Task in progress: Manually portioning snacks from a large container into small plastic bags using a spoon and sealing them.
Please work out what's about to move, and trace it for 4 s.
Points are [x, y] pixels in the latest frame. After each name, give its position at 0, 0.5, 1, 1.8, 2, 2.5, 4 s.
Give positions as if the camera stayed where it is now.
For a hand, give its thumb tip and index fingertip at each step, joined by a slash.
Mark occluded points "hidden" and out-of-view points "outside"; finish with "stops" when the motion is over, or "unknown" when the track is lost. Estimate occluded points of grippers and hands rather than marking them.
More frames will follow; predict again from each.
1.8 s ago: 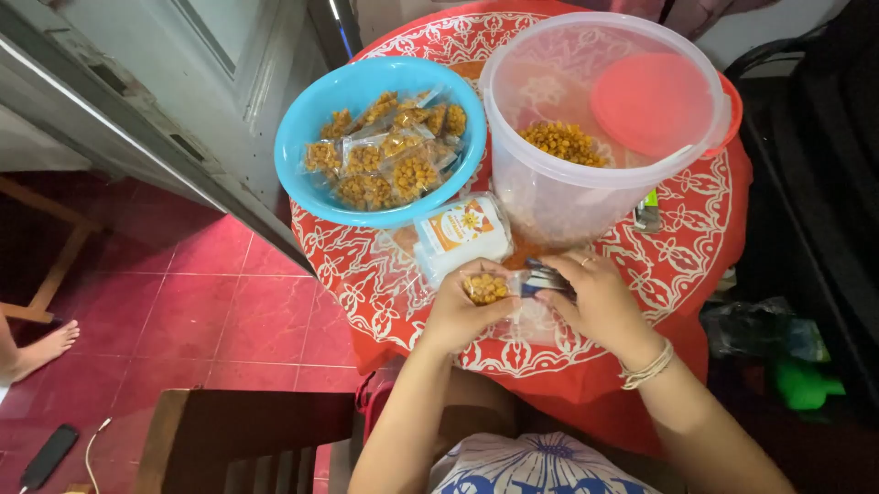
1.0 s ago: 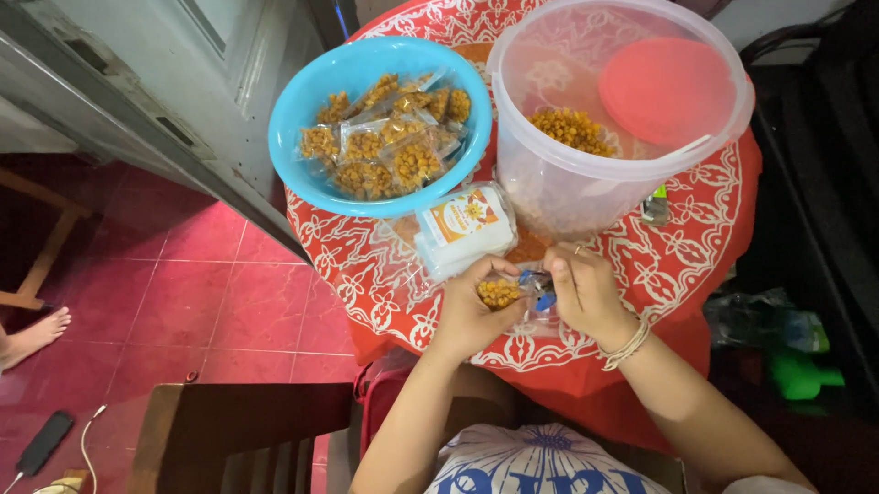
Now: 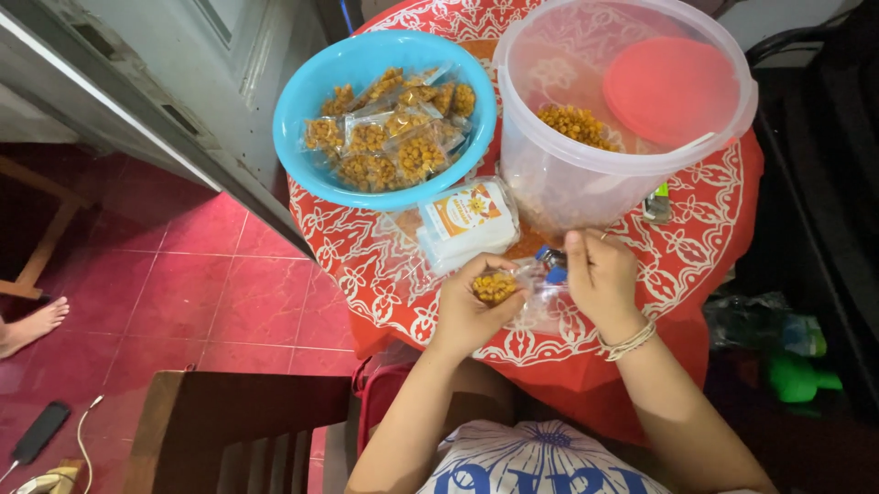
small clear plastic snack bag: [497, 285] [520, 293] [522, 294] [494, 255] [491, 251] [493, 253] [497, 262]
blue and silver stapler: [554, 265] [531, 265] [531, 265] [540, 274] [545, 276] [552, 262] [546, 280]
left hand: [521, 298]/[513, 269] [524, 291]/[546, 272] [530, 295]/[533, 275] [510, 280]/[505, 273] [509, 280]/[502, 272] [515, 271]/[501, 265] [495, 272]/[497, 272]
right hand: [574, 233]/[572, 260] [532, 290]/[533, 287] [544, 278]/[540, 275] [557, 249]/[546, 227] [537, 266]/[543, 237] [532, 279]/[544, 239] [566, 250]/[562, 267]

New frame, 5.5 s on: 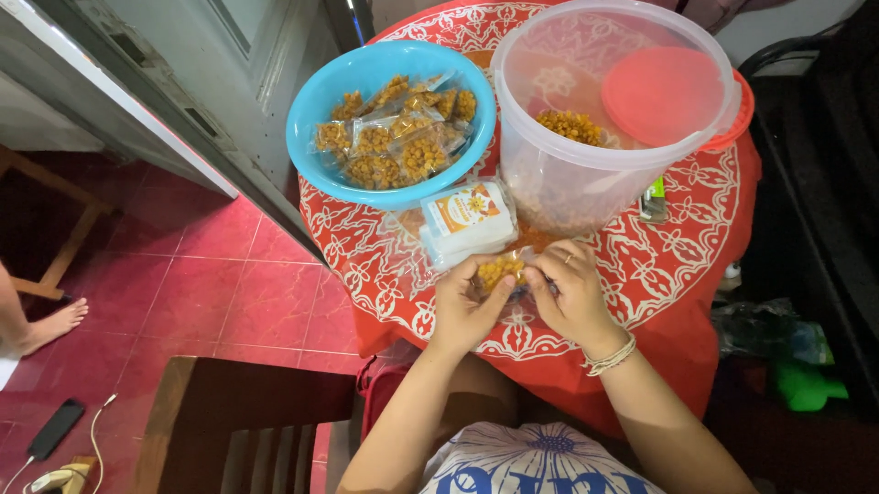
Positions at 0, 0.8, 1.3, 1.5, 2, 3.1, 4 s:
small clear plastic snack bag: [500, 272] [372, 146] [366, 164] stops
blue and silver stapler: [529, 281] [531, 275] [531, 273] [532, 274] [531, 279] [566, 249] [579, 249]
small clear plastic snack bag: hidden hidden hidden hidden [516, 307] [528, 295] [537, 282]
left hand: [509, 276]/[504, 261] [379, 163]/[324, 152] [420, 203]/[410, 177] [438, 240]/[425, 202] [506, 300]/[501, 287] [513, 291]/[516, 285] [519, 284]/[511, 273]
right hand: [528, 266]/[530, 278] [531, 260]/[536, 255] [527, 261]/[533, 256] [526, 263]/[531, 260] [525, 286]/[528, 276] [543, 295]/[543, 269] [565, 291]/[558, 269]

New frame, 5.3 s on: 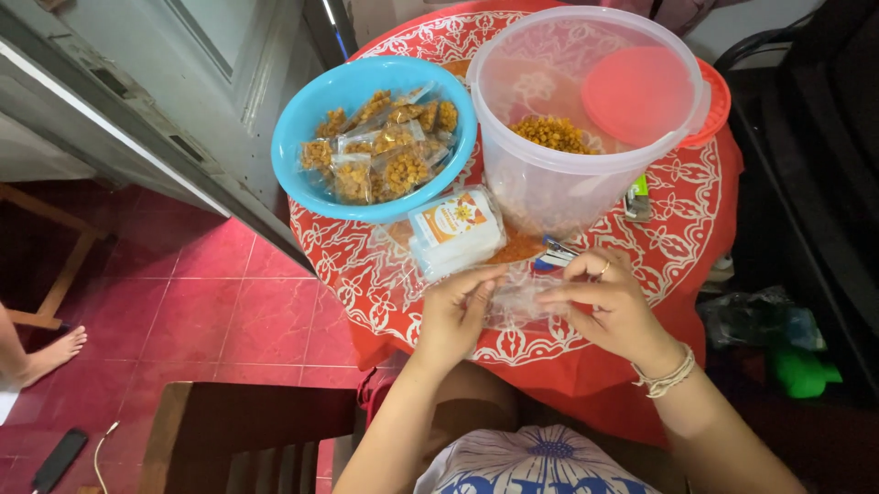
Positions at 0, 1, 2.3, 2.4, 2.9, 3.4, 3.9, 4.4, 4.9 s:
small clear plastic snack bag: [522, 298] [516, 228] [522, 226] [522, 226] [524, 231] [524, 234] [525, 232] [525, 231] [522, 241]
white plastic spoon: [657, 143] hidden [516, 87] [539, 108] [521, 129] [550, 161] [570, 169] [585, 139] [617, 94]
left hand: [492, 282]/[508, 269] [523, 224]/[523, 218] [525, 223]/[526, 217] [525, 226]/[524, 218] [530, 231]/[525, 224] [528, 235]/[525, 226] [529, 238]/[525, 225] [520, 240]/[521, 226] [517, 251]/[516, 238]
right hand: [548, 307]/[541, 299] [634, 124]/[624, 103] [546, 86]/[554, 77] [551, 97]/[557, 102] [546, 125]/[542, 130] [563, 169]/[549, 175] [581, 160]/[570, 168] [616, 119]/[600, 134] [698, 78]/[684, 69]

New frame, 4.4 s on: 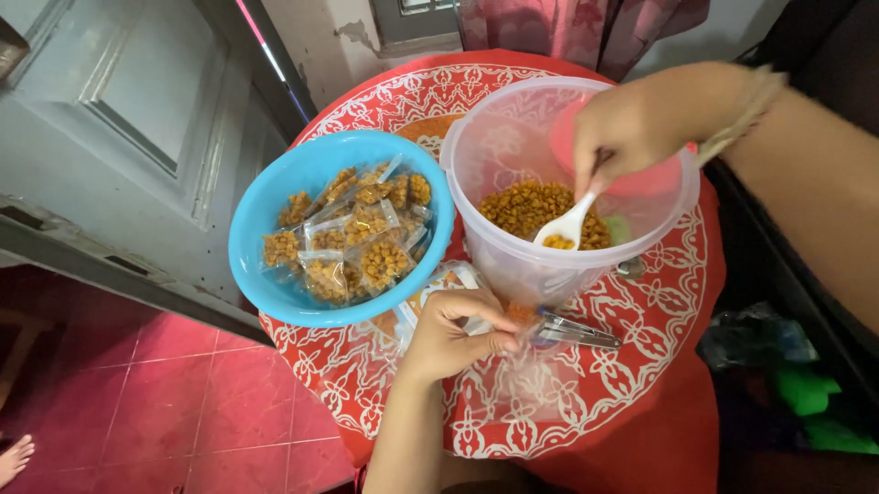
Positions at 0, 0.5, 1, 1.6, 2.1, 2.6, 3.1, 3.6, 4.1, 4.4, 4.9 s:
small clear plastic snack bag: [522, 335] [520, 349] [517, 348] [509, 326] [516, 328] [506, 322] [495, 310] [494, 317] [500, 318] [504, 321] [506, 323]
white plastic spoon: [570, 224] [601, 183] [608, 301] [545, 302] [559, 295] [615, 193] [563, 230] [565, 223] [580, 144] [598, 144] [598, 203]
left hand: [518, 347]/[517, 330] [517, 361]/[514, 345] [514, 356]/[514, 341] [502, 310]/[507, 307] [518, 348]/[536, 316] [516, 366]/[531, 317] [506, 342]/[508, 301] [501, 347]/[515, 305] [504, 357]/[502, 315] [507, 362]/[508, 317] [505, 365]/[511, 321]
right hand: [596, 191]/[581, 205] [682, 160]/[665, 150] [685, 285]/[651, 276] [605, 293]/[606, 309] [633, 284]/[628, 313] [691, 183]/[667, 168] [574, 241]/[571, 240] [592, 212]/[579, 218] [654, 138]/[643, 124] [665, 130]/[657, 117] [674, 177]/[656, 164]

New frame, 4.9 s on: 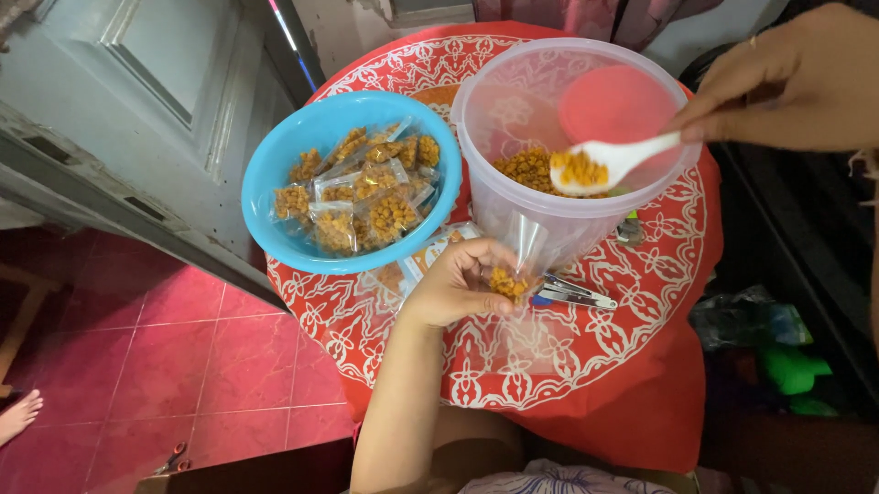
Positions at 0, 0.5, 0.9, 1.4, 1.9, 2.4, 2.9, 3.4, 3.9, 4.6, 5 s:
small clear plastic snack bag: [515, 272] [517, 276] [515, 274] [517, 279] [519, 275] [537, 321] [520, 332] [517, 335] [512, 335] [520, 327] [529, 320]
white plastic spoon: [610, 161] [567, 239] [550, 233] [554, 246] [554, 167] [513, 203] stops
left hand: [513, 310]/[520, 270] [518, 317]/[523, 278] [519, 313]/[532, 265] [525, 313]/[528, 280] [533, 303]/[534, 272] [566, 351]/[553, 310] [516, 330]/[512, 315] [512, 326]/[509, 319] [506, 324]/[504, 324] [499, 324]/[492, 308] [500, 325]/[485, 307]
right hand: [685, 131]/[669, 118] [632, 223]/[640, 227] [646, 217]/[634, 234] [664, 226]/[651, 249] [624, 165]/[603, 139] [563, 315]/[572, 274] [519, 322]/[518, 317] [522, 318]/[519, 322] [515, 333]/[518, 328] [533, 319]/[537, 320] [542, 314]/[548, 316]

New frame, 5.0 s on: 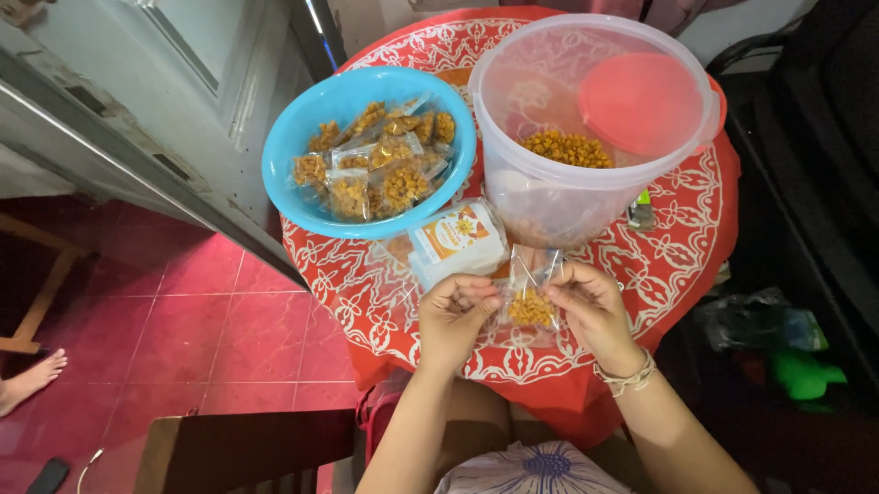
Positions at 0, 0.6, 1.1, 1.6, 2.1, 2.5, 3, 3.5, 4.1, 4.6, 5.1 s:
small clear plastic snack bag: [532, 294] [520, 303] [522, 310] [514, 311] [505, 292] [507, 302] [513, 314] [522, 326] [520, 322] stops
left hand: [503, 297]/[489, 279] [510, 299]/[506, 294] [520, 309]/[512, 299] [524, 326]/[518, 300] [508, 301]/[499, 275] [500, 293]/[502, 277] [499, 290]/[500, 280] [496, 294]/[504, 281] [498, 300]/[501, 290] [499, 299]/[495, 283] [491, 291]/[497, 284]
right hand: [545, 287]/[550, 290] [527, 300]/[532, 292] [525, 305]/[528, 302] [531, 299]/[532, 299] [620, 221]/[616, 221] [516, 281]/[517, 275] [525, 286]/[521, 277] [528, 289]/[526, 277] [532, 287]/[529, 286] [527, 287]/[525, 271] [527, 290]/[526, 286]

